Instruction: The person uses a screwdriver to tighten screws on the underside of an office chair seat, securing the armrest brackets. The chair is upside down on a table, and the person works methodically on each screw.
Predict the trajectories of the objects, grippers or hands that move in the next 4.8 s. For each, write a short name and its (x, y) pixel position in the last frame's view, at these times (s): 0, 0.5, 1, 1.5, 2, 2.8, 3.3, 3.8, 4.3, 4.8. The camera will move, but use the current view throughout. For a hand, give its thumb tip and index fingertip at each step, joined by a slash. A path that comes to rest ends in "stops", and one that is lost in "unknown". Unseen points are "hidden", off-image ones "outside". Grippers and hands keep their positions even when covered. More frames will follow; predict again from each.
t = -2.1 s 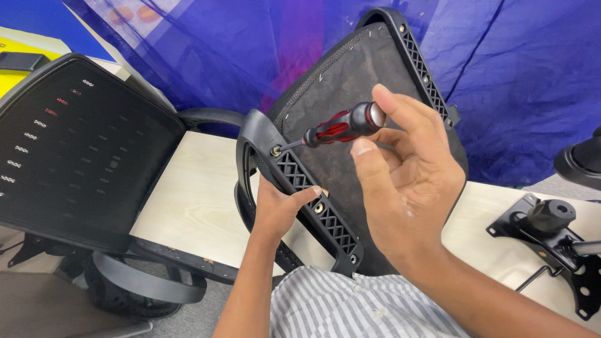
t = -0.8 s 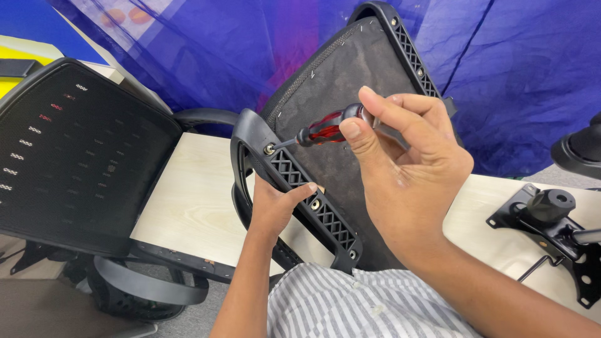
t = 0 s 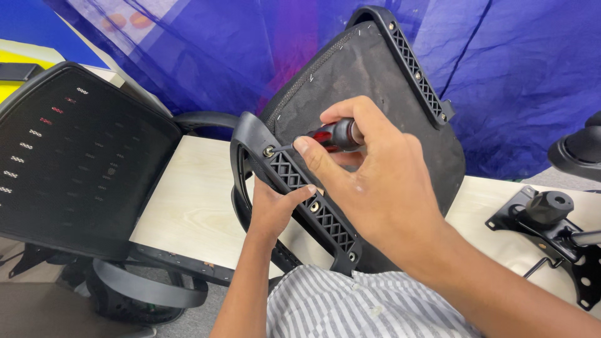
red and black screwdriver: (325, 137) (315, 159) (317, 142) (317, 122) (289, 141) (301, 134) (283, 140) (289, 139) (320, 115) (307, 127)
right hand: (306, 147)/(326, 123) (315, 174)/(307, 153) (292, 152)/(306, 116) (308, 134)/(308, 113) (331, 136)/(300, 133) (316, 138)/(337, 127) (321, 133)/(316, 126) (304, 137)/(334, 130) (333, 128)/(330, 115) (325, 116)/(330, 113)

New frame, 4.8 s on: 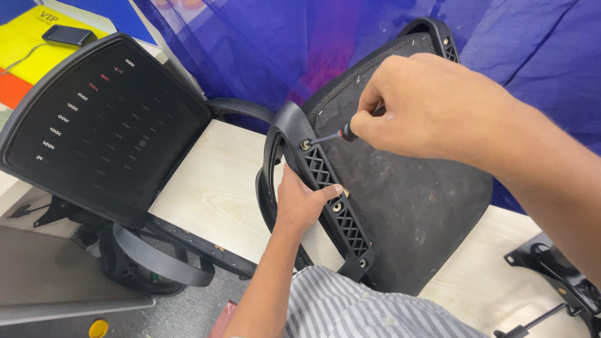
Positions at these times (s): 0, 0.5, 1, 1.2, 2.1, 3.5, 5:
red and black screwdriver: (351, 131) (336, 122) (327, 128) (333, 127) (360, 128) (356, 142) (405, 148)
silver screw: (306, 145) (303, 144) (303, 144) (303, 143) (306, 151) (306, 152) (330, 128)
left hand: (339, 191)/(305, 159) (338, 192)/(307, 163) (338, 190)/(304, 162) (337, 191)/(305, 163) (339, 193)/(304, 163) (337, 193)/(306, 163) (353, 161)/(321, 142)
right hand: (373, 122)/(376, 121) (353, 127)/(340, 115) (339, 93)/(367, 96) (338, 109)/(353, 75) (356, 109)/(390, 91) (374, 147)/(402, 120) (401, 151)/(405, 146)

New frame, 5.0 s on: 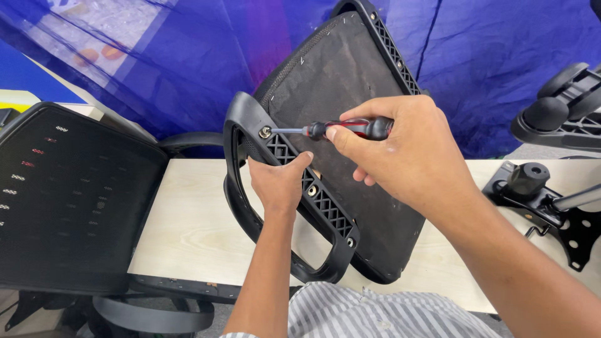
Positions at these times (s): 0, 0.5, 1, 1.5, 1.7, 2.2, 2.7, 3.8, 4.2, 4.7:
red and black screwdriver: (340, 130) (318, 113) (282, 116) (276, 109) (270, 118) (268, 118) (272, 107) (276, 108) (277, 122) (285, 116)
silver screw: (265, 131) (263, 142) (255, 147) stops
left hand: (309, 153)/(276, 144) (310, 164)/(274, 156) (307, 167)/(269, 159) (306, 168)/(269, 165) (306, 167)/(272, 164) (307, 167)/(273, 165) (308, 167)/(273, 167) (307, 168)/(269, 165) stops
right hand: (335, 134)/(342, 128) (327, 129)/(308, 107) (268, 102)/(306, 96) (287, 115)/(278, 91) (280, 122)/(262, 103) (266, 93)/(278, 72) (286, 105)/(254, 80) (286, 112)/(267, 72) (268, 95)/(308, 115) (295, 121)/(289, 109)

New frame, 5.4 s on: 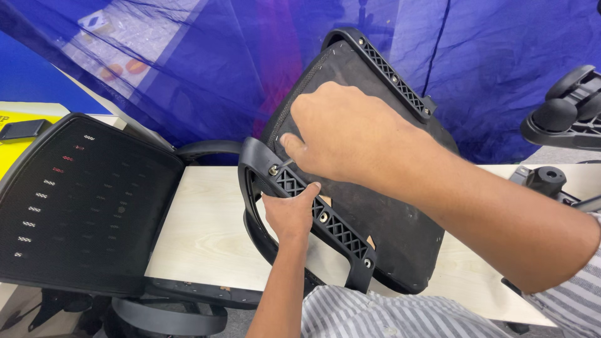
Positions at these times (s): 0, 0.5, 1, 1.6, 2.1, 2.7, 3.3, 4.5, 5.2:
red and black screwdriver: (287, 162) (296, 151) (280, 143) (282, 158) (282, 147) (279, 146) (293, 144) (282, 156) (256, 162)
silver screw: (273, 170) (273, 170) (270, 169) (269, 169) (269, 169) (264, 169) (268, 169) (269, 170) (259, 192)
left hand: (319, 185)/(283, 183) (316, 185)/(283, 183) (315, 183)/(283, 182) (314, 183)/(282, 182) (314, 183)/(282, 182) (311, 184)/(289, 186) (309, 175)/(280, 171) (314, 180)/(283, 177) (306, 195)/(288, 198)
right hand: (292, 143)/(323, 137) (305, 150)/(306, 141) (260, 165)/(275, 125) (289, 144)/(294, 120) (283, 158)/(270, 129) (280, 142)/(284, 121) (307, 130)/(331, 142) (298, 130)/(315, 120) (263, 162)/(253, 155)

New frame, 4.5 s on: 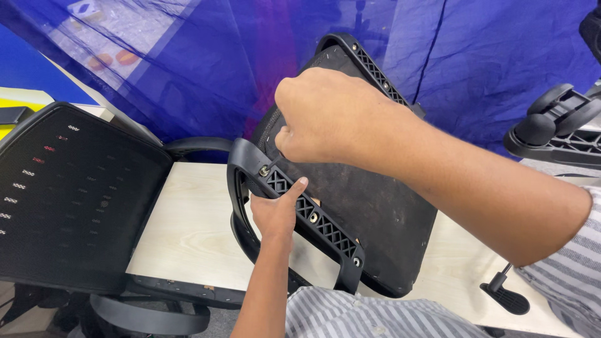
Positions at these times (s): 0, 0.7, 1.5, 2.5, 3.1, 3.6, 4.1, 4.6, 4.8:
red and black screwdriver: (278, 158) (251, 162) (224, 155) (228, 167) (235, 168) (241, 171) (236, 173) (244, 172) (239, 176)
black chair seat with armrests: (347, 171) (354, 182) (349, 181) (360, 184) stops
silver screw: (264, 171) (252, 193) (232, 201) (232, 220) stops
left hand: (306, 183)/(275, 178) (298, 197)/(278, 200) (292, 201)/(279, 208) (293, 213)/(284, 222) (295, 206)/(288, 226) stops
right hand: (296, 132)/(312, 123) (257, 162)/(248, 155) (208, 156)/(206, 123) (218, 180)/(214, 142) (233, 165)/(226, 140) (234, 164)/(245, 130) (221, 169)/(228, 146) (249, 162)/(238, 140) (223, 172)/(231, 151)

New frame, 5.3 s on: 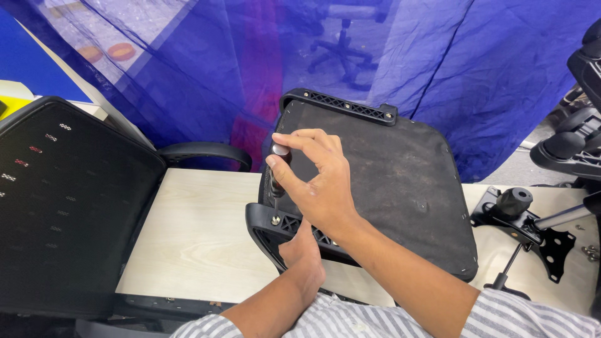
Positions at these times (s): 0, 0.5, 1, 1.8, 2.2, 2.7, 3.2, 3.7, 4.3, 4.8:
red and black screwdriver: (278, 173) (283, 174) (284, 174) (289, 179) (288, 182) (285, 187) (283, 186) (271, 187) (266, 196) (261, 192)
left hand: (310, 208)/(300, 230) (312, 211)/(303, 232) (314, 210)/(304, 236) (316, 214)/(306, 232) (316, 219)/(309, 231) (317, 220)/(308, 230) (314, 223)/(311, 237) (308, 219)/(300, 234) (304, 219)/(302, 233) (301, 228)/(302, 237)
right hand: (273, 164)/(276, 141) (264, 172)/(273, 148) (289, 165)/(283, 139) (295, 170)/(281, 147) (272, 182)/(286, 148) (267, 188)/(275, 162) (288, 181)/(274, 158) (263, 186)/(267, 154) (245, 204)/(249, 178) (263, 194)/(248, 168)

